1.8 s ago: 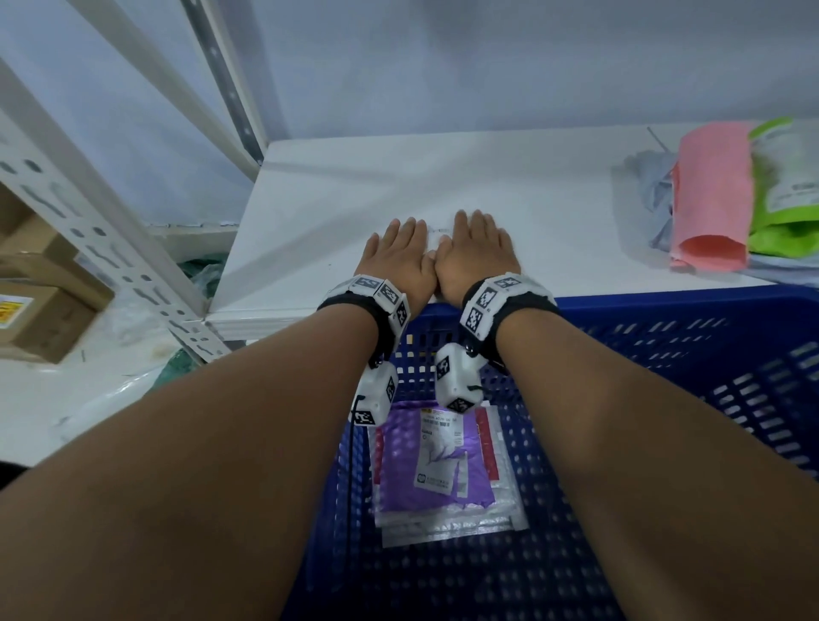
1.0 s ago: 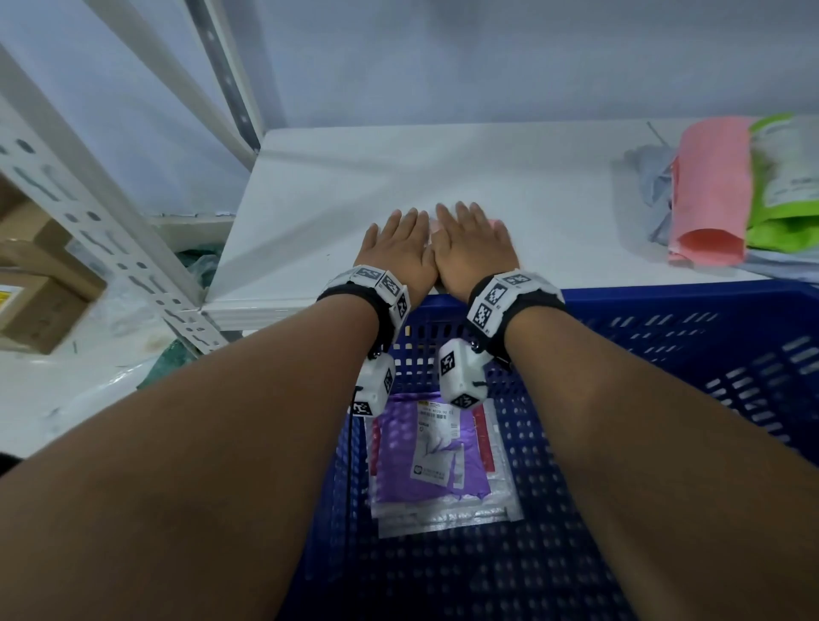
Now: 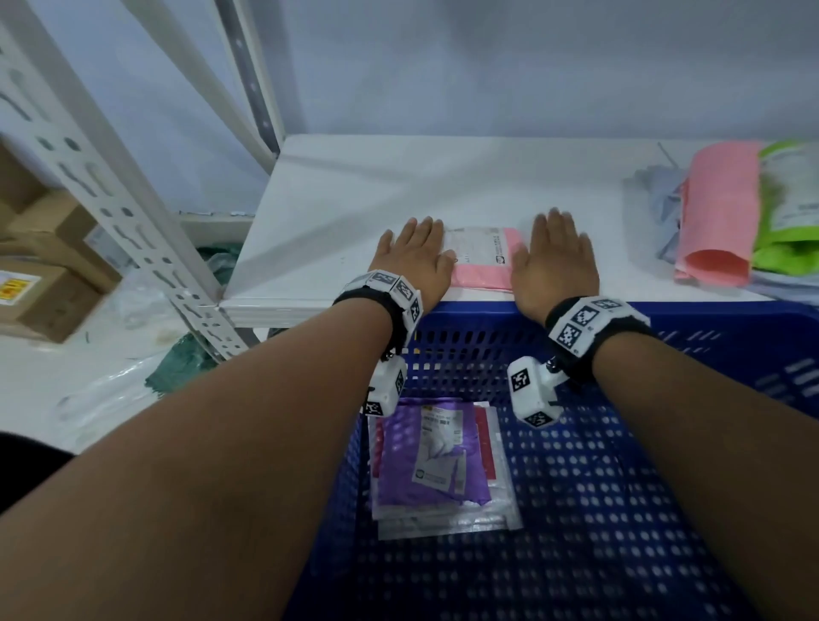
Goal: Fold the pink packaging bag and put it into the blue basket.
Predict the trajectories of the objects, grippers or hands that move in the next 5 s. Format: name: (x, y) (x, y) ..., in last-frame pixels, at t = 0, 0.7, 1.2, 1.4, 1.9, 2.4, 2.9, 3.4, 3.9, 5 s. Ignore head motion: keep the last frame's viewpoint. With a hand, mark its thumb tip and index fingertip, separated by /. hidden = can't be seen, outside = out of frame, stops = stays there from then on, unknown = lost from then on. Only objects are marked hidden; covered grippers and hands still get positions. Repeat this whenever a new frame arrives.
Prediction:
left hand: (445, 251)/(435, 221) (470, 262)/(469, 222) (458, 256)/(456, 222) (445, 254)/(430, 220) (444, 252)/(416, 220) (440, 257)/(423, 219) (435, 245)/(420, 218) (434, 245)/(419, 220) (439, 258)/(422, 219) (442, 242)/(430, 206)
right hand: (519, 247)/(538, 216) (505, 253)/(516, 225) (505, 253)/(517, 224) (505, 254)/(516, 225) (503, 244)/(527, 209) (437, 234)/(438, 222) (477, 227)/(492, 204) (502, 243)/(517, 220) (437, 237)/(436, 222) (498, 245)/(509, 218)

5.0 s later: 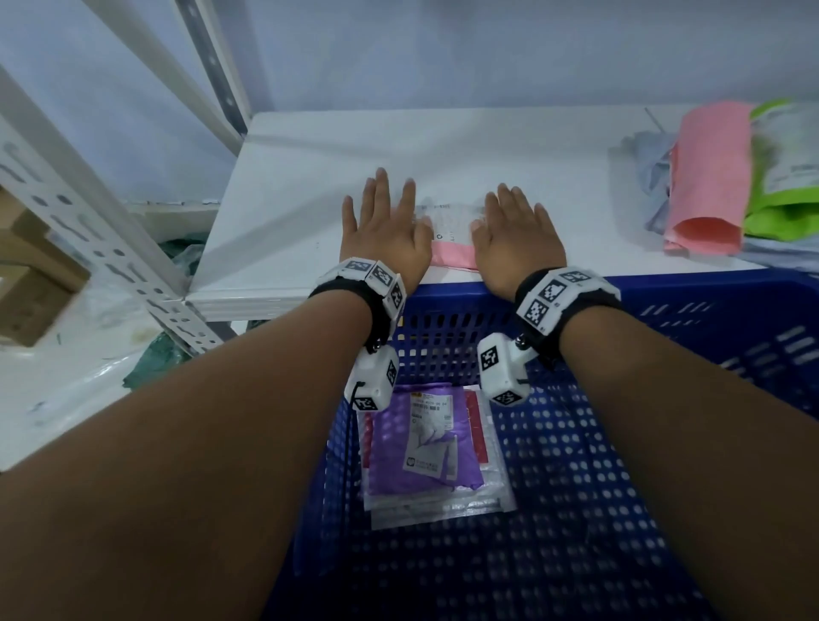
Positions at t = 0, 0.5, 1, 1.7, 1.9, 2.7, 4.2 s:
flat pink bag with white label: (445, 236) (448, 235) (451, 238) (448, 235) (448, 229) (440, 222) (435, 223)
left hand: (421, 222)/(407, 184) (425, 227)/(415, 197) (442, 233)/(444, 196) (439, 229)/(436, 194) (432, 228)/(423, 196) (412, 218)/(393, 186) (409, 214)/(365, 192)
right hand: (481, 222)/(492, 194) (478, 228)/(488, 201) (462, 231)/(460, 194) (459, 232)/(457, 195) (468, 230)/(472, 199) (476, 227)/(485, 199) (472, 230)/(481, 201)

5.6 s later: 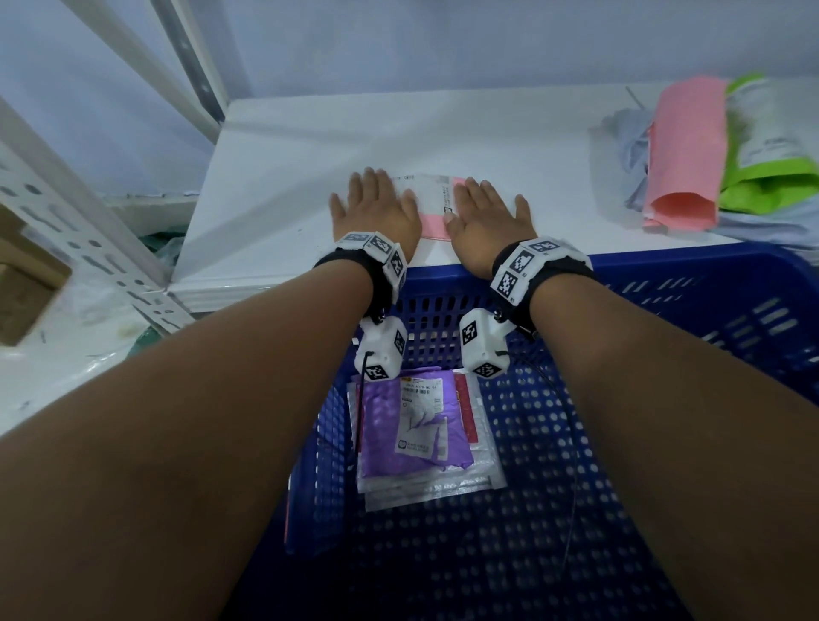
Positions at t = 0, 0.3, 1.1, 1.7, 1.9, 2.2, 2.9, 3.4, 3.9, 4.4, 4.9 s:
left hand: (408, 195)/(384, 170) (425, 186)/(404, 146) (394, 197)/(360, 176) (404, 219)/(378, 199) (403, 215)/(377, 199) (403, 218)/(378, 200) (402, 217)/(377, 189) (452, 193)/(458, 153) (419, 179)/(417, 170) (389, 208)/(373, 202) (389, 201)/(370, 214)
right hand: (453, 212)/(463, 183) (455, 213)/(463, 181) (456, 212)/(461, 182) (459, 188)/(454, 155) (405, 162)/(401, 157) (500, 160)/(489, 179) (423, 215)/(425, 189) (410, 235)/(413, 198) (399, 242)/(417, 186) (424, 225)/(440, 171) (459, 211)/(468, 225)

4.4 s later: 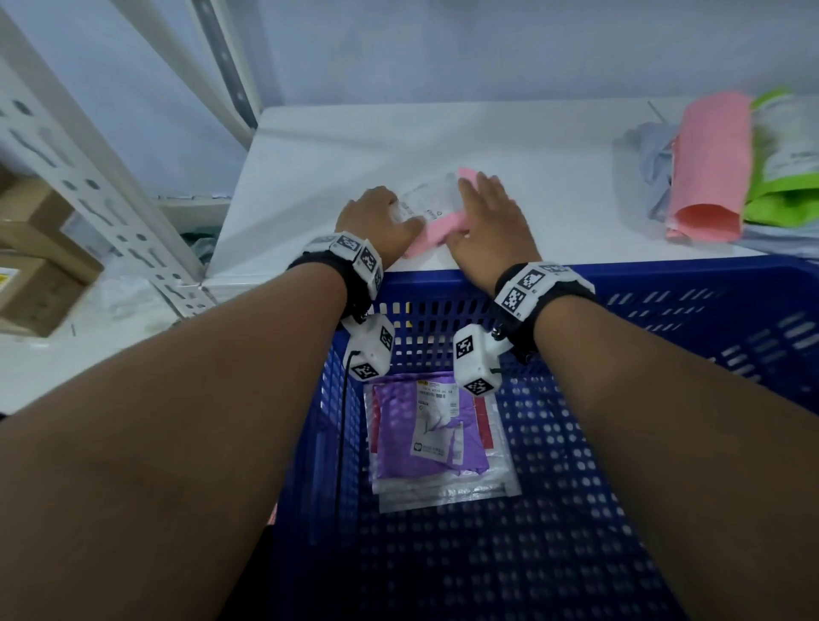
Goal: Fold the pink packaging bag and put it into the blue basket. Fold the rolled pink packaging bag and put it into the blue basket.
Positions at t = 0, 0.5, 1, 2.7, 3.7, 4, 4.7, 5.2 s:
flat pink bag with white label: (431, 211) (433, 217) (450, 201) (415, 413) (415, 414) (415, 412) (415, 421) (416, 427)
left hand: (415, 213)/(399, 207) (415, 206)/(397, 218) (425, 205)/(403, 197) (386, 408)/(371, 398) (423, 416)/(406, 380) (425, 409)/(411, 378) (509, 324)/(503, 326) (722, 217)/(675, 201)
right hand: (449, 231)/(466, 179) (483, 217)/(493, 231) (485, 212)/(486, 217) (439, 431)/(449, 434) (424, 418)/(425, 382) (426, 414)/(425, 379) (519, 345)/(514, 327) (755, 244)/(778, 208)

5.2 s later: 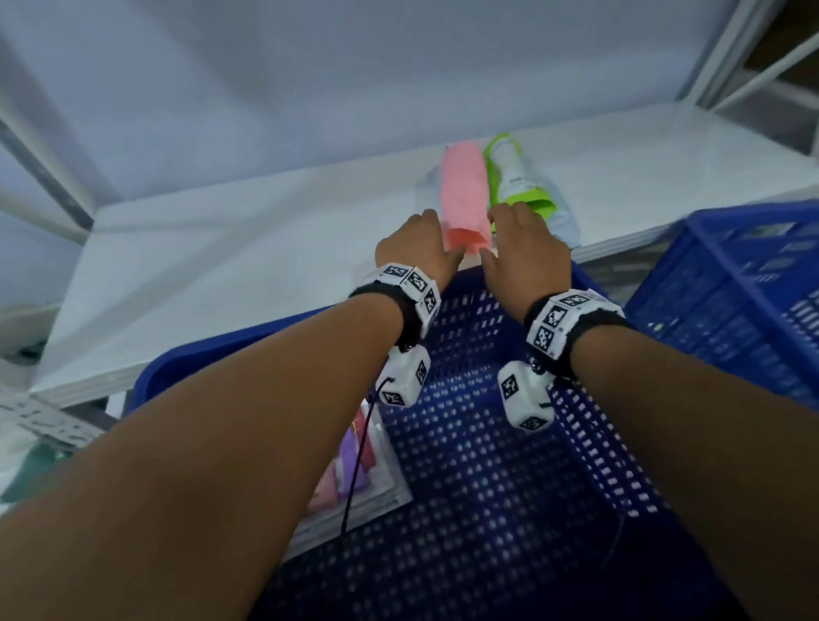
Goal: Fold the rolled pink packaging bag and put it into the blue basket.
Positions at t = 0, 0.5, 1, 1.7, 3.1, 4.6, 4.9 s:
rolled pink packaging bag: (465, 196) (426, 208) (284, 284) (292, 254) (298, 277) (286, 281) (292, 280)
left hand: (460, 237)/(433, 230) (378, 226)/(379, 240) (195, 272)/(219, 272) (215, 247)/(197, 234) (262, 283)/(259, 259) (256, 285)/(248, 261) (256, 284)/(247, 261)
right hand: (486, 252)/(492, 223) (425, 250)/(443, 222) (295, 253)/(314, 225) (313, 244)/(322, 231) (317, 245)/(319, 229) (264, 282)/(263, 248) (271, 281)/(273, 253)

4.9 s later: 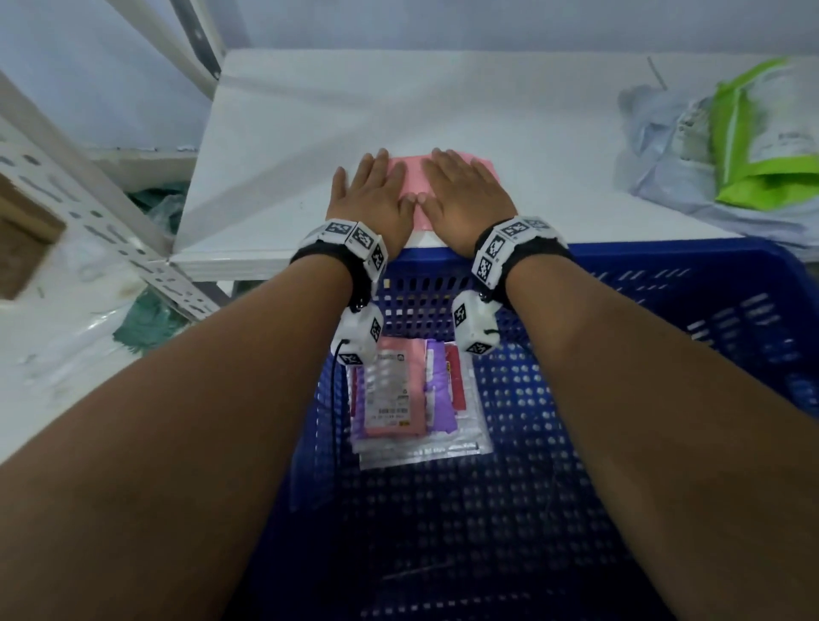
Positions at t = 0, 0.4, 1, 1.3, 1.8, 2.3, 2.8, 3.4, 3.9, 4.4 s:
right hand: (424, 193)/(429, 157) (434, 188)/(446, 151) (432, 194)/(437, 160) (430, 185)/(433, 144) (448, 176)/(462, 134) (463, 168)/(486, 131) (459, 168)/(479, 130) (425, 180)/(417, 150) (423, 182)/(417, 149) (430, 178)/(431, 146)

